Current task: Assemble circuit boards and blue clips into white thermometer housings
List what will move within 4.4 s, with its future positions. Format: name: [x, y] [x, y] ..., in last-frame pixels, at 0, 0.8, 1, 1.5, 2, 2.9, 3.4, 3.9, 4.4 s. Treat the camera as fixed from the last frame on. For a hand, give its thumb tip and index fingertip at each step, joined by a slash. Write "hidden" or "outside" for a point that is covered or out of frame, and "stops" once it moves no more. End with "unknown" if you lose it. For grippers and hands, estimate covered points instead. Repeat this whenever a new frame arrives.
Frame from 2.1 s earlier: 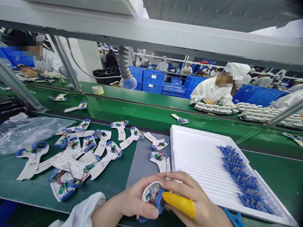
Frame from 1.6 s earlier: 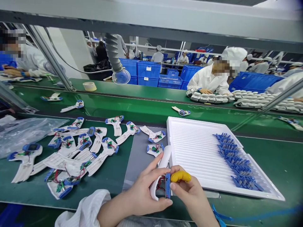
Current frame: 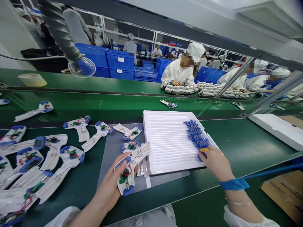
white thermometer housing with blue display: [131, 167] [133, 172] [132, 173] [130, 166] [124, 167] [133, 105] [153, 101] stops
small blue clip: [202, 154] [144, 179] [144, 180] [141, 170] [135, 167] hidden hidden hidden hidden
white thermometer housing with blue display: [131, 147] [131, 147] [131, 147] [131, 147] [131, 147] [122, 169] [119, 156] [116, 166] [128, 171]
left hand: [126, 157]/[127, 153] [138, 177]/[129, 150] [137, 178]/[129, 150] [134, 169]/[127, 149] [133, 167]/[124, 152] [116, 179]/[119, 162] [108, 167]/[114, 153] [116, 179]/[116, 149] [132, 191]/[132, 161]
right hand: [199, 151]/[199, 153] [142, 167]/[143, 168] [141, 167]/[141, 169] [141, 173]/[141, 163] [141, 168]/[139, 160] [131, 108]/[132, 107] [110, 137]/[124, 143] [124, 169]/[115, 165] [138, 172]/[134, 165]

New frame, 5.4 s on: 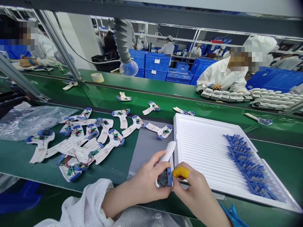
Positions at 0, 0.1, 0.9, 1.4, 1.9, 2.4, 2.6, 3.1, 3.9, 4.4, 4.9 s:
white thermometer housing with blue display: [166, 167] [166, 168] [165, 167] [164, 163] [165, 152] hidden hidden hidden hidden hidden hidden
white thermometer housing with blue display: [151, 108] [151, 108] [151, 108] [151, 108] [145, 116] [135, 131] [132, 131] [127, 165] [151, 151] [149, 152] [148, 154]
left hand: [168, 188]/[171, 168] [168, 190]/[172, 169] [169, 187]/[171, 164] [166, 183]/[167, 162] [146, 146]/[148, 139] [130, 137]/[152, 137] [146, 159]/[146, 132] [144, 180]/[162, 158] [160, 174]/[160, 149] [157, 173]/[159, 148] [161, 181]/[153, 149]
right hand: [175, 177]/[175, 182] [175, 177]/[176, 181] [167, 170]/[165, 170] [164, 166]/[167, 173] unknown

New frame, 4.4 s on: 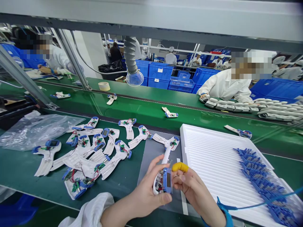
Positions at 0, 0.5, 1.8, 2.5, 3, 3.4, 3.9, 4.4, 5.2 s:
white thermometer housing with blue display: [163, 173] [160, 174] [149, 152] [147, 160] stops
white thermometer housing with blue display: [169, 113] [169, 113] [166, 114] [161, 177] [169, 178] [169, 175] [167, 176] [163, 177] [131, 173]
left hand: [172, 199]/[170, 167] [175, 207]/[164, 167] [149, 159]/[142, 142] [175, 212]/[171, 170] [178, 206]/[174, 173] [176, 199]/[173, 171] [176, 206]/[171, 170] [176, 206]/[168, 168] [129, 170]/[131, 165]
right hand: [175, 172]/[171, 173] [166, 176]/[163, 174] [170, 120]/[171, 116] [175, 182]/[173, 181] [177, 186]/[176, 188] [178, 182]/[176, 186] [175, 174]/[170, 172] [169, 180]/[165, 176] [167, 170]/[163, 163]

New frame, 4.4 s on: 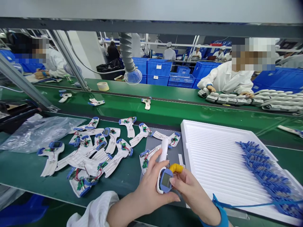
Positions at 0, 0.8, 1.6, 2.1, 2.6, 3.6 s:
white thermometer housing with blue display: [164, 173] [133, 170] [122, 163] [117, 160] stops
white thermometer housing with blue display: [147, 103] [147, 103] [128, 135] [104, 175] [150, 208] [170, 184]
left hand: [177, 200]/[169, 164] [131, 168]/[132, 163] unknown
right hand: [169, 176]/[166, 172] [167, 166]/[164, 159] unknown

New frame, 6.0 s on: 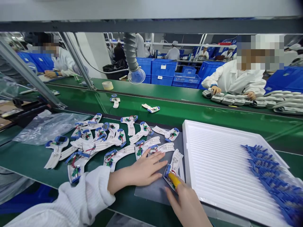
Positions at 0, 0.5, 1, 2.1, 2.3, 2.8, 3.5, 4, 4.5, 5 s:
white thermometer housing with blue display: [151, 108] [160, 104] [176, 163] [170, 188] [169, 187] [168, 181] [167, 184] [165, 186] [161, 189] [135, 170]
left hand: [160, 170]/[167, 159] [163, 105]/[162, 103] [162, 175]/[168, 168] [179, 225]/[177, 182] [179, 225]/[176, 183] [172, 205]/[173, 179] [178, 218]/[174, 180] [176, 222]/[167, 178] [166, 211]/[167, 185] [124, 167]/[126, 160]

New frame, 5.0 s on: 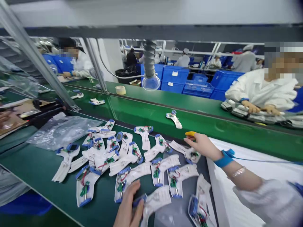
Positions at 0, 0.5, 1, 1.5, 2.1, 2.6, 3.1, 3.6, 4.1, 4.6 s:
white thermometer housing with blue display: [151, 203] [147, 206] [141, 210] stops
white thermometer housing with blue display: [174, 119] [160, 125] outside hidden outside outside outside outside outside outside
left hand: [141, 200]/[141, 187] [127, 161]/[130, 152] [162, 226]/[174, 212] unknown
right hand: [186, 140]/[187, 142] [172, 126]/[171, 128] unknown

